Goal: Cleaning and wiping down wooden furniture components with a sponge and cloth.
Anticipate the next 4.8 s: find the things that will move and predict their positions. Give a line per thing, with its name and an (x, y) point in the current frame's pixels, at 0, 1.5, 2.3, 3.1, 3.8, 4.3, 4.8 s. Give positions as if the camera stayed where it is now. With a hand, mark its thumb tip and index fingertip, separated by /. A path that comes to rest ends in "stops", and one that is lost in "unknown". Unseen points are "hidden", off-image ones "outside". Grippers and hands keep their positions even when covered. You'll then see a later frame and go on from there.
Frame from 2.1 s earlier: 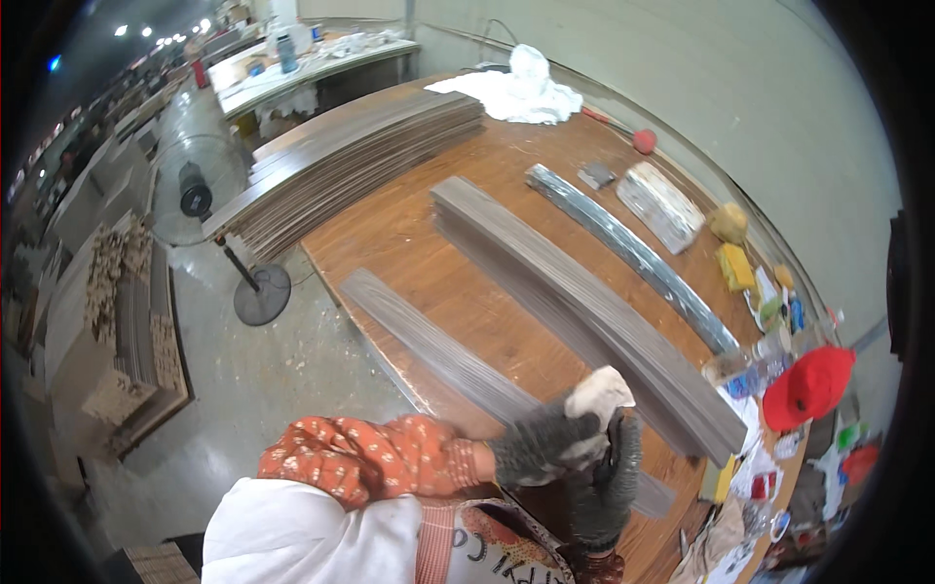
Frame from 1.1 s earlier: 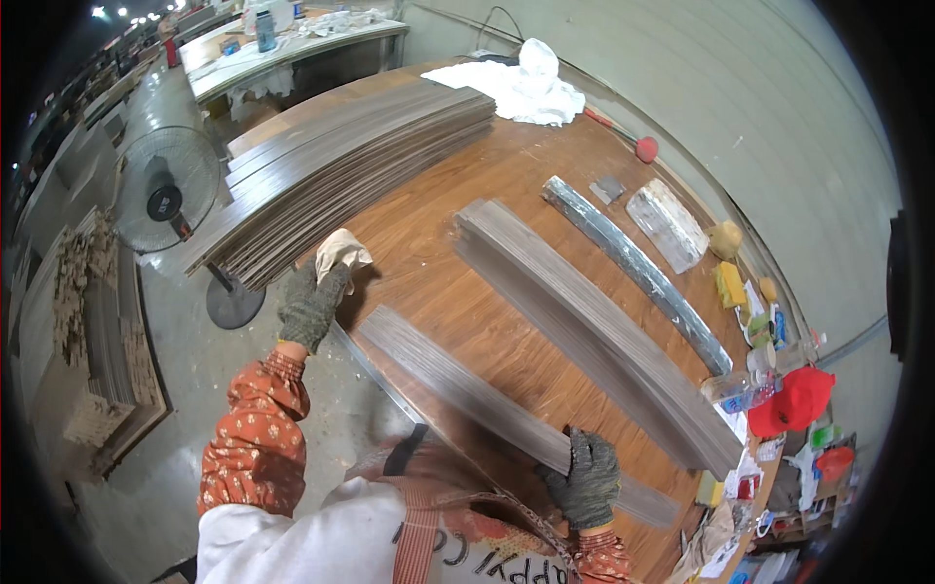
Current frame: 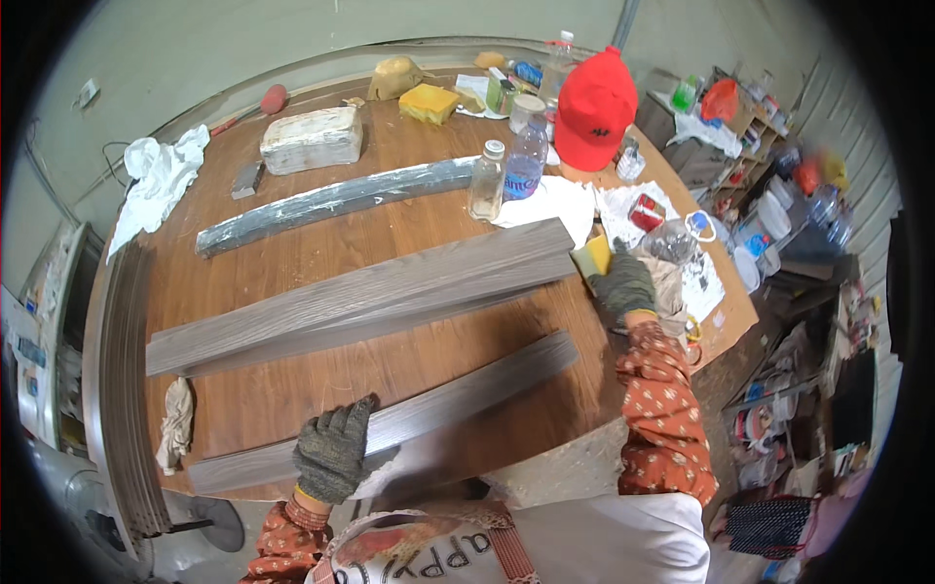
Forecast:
yellow sanding sponge block: (592, 258) (171, 437) (188, 396) (192, 425) (178, 463) (349, 383) (592, 318)
slim bundle of gray wood strips: (402, 420) (232, 473) (242, 475) (239, 470) (292, 449) (353, 461) (400, 423)
left hand: (393, 452)/(371, 403) (322, 445)/(299, 414) (323, 447)/(309, 424) (332, 430)/(327, 413) (393, 409)/(391, 388) (348, 470)/(321, 437) (385, 458)/(362, 408)
right hand: (591, 280)/(616, 249) (177, 475)/(156, 433) (184, 440)/(162, 391) (191, 478)/(165, 432) (186, 475)/(153, 446) (333, 407)/(335, 347) (580, 339)/(601, 323)

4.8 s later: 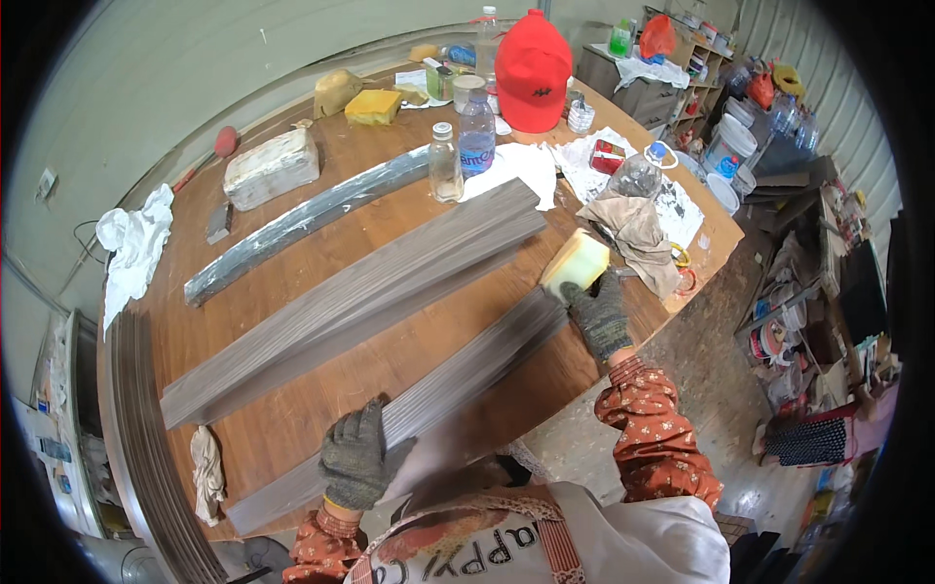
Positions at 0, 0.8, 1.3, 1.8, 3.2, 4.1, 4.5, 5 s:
small off-white wiping cloth: (206, 473) (206, 473) (216, 441) (257, 477) (457, 348) (315, 448) (269, 462) (252, 475)
yellow sanding sponge block: (576, 264) (590, 229) (550, 226) stops
slim bundle of gray wood strips: (416, 407) (409, 412) (356, 451) (355, 452) (376, 431) (298, 481) (327, 472) (323, 483)
left hand: (411, 447)/(377, 403) (411, 442)/(377, 399) (208, 462)/(185, 451) (241, 505)/(218, 499) (279, 520)/(250, 486) (249, 503)/(243, 501) (252, 503)/(245, 498) (252, 498)/(246, 494)
right hand: (569, 286)/(586, 266) (578, 249)/(599, 220) (410, 408)/(384, 373) (390, 448)/(356, 413) (464, 375)/(442, 342) (300, 482)/(288, 467) (268, 485)/(250, 478) (248, 494)/(239, 489)

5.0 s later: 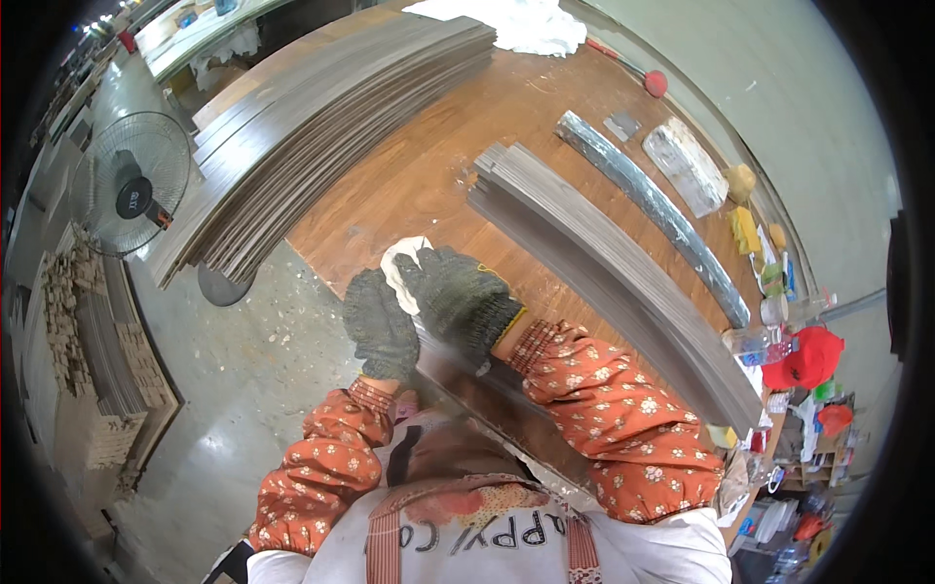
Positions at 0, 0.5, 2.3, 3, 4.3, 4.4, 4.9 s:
small off-white wiping cloth: (402, 267) (674, 438) (808, 330) (731, 372) (512, 344) (505, 336) (464, 315)
slim bundle of gray wood strips: (475, 371) (530, 381) (705, 445) (705, 445) (459, 333) (457, 338) (445, 341)
small clear plastic bottle: (747, 342) (747, 342) (781, 310) hidden (735, 325) stops
left hand: (391, 288)/(385, 274) (378, 280)/(370, 264) (648, 355)/(687, 327) (793, 333)/(804, 326) (406, 294)/(359, 279) (407, 299)/(361, 283) (402, 306)/(362, 288)
right hand: (418, 294)/(413, 278) (655, 461)/(675, 431) (799, 321)/(813, 299) (770, 354)/(766, 355) (517, 364)/(511, 325) (502, 362)/(500, 323) (462, 337)/(450, 305)

